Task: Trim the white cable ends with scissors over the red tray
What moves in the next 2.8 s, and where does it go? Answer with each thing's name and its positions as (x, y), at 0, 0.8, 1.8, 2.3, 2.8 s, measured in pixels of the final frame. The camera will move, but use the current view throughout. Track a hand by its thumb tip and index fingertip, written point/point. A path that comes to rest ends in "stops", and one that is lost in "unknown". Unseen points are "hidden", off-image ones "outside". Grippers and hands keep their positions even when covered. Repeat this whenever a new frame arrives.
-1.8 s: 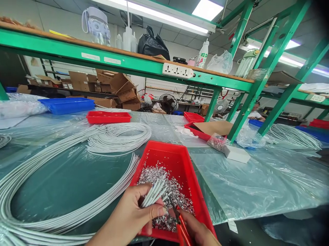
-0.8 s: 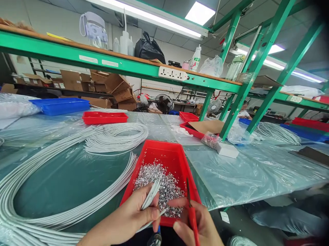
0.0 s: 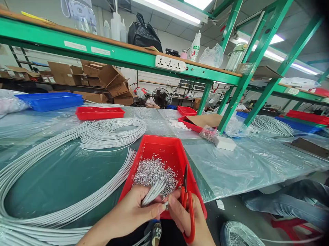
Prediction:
red-handled scissors: (188, 203) (189, 204) hidden hidden (185, 194)
bundle of white cables: (153, 194) (155, 194) (154, 193) (152, 192) (153, 202)
left hand: (168, 205)/(161, 213) (167, 203)/(158, 219) (167, 194)/(164, 201) (163, 196)/(162, 203) (166, 212)/(165, 215)
right hand: (171, 194)/(164, 204) (168, 204)/(166, 210) unknown

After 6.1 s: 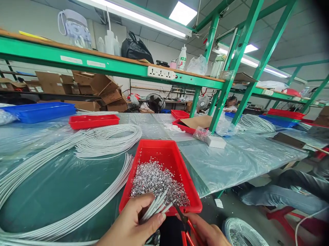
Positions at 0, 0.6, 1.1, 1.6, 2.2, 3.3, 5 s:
red-handled scissors: hidden hidden (195, 213) (197, 211) (197, 213) (179, 198) (177, 203)
bundle of white cables: (154, 207) (153, 206) (157, 214) (155, 209) (154, 207) (149, 189) (149, 197)
left hand: (166, 211)/(160, 219) (170, 216)/(164, 222) (172, 217)/(171, 229) (170, 212)/(168, 221) (171, 212)/(169, 220) (159, 191)/(154, 200) (160, 204)/(160, 210)

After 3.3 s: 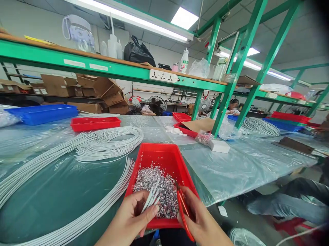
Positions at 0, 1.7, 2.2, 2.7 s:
red-handled scissors: (182, 208) (181, 216) (175, 192) (174, 178)
bundle of white cables: (151, 199) (150, 208) (151, 189) (149, 189)
left hand: (161, 202)/(156, 210) (162, 217)/(163, 223) (162, 194)/(161, 199) (161, 193)/(158, 198)
right hand: (177, 213)/(175, 188) (172, 223)/(168, 210) (163, 183)/(169, 190) (167, 179)/(179, 187)

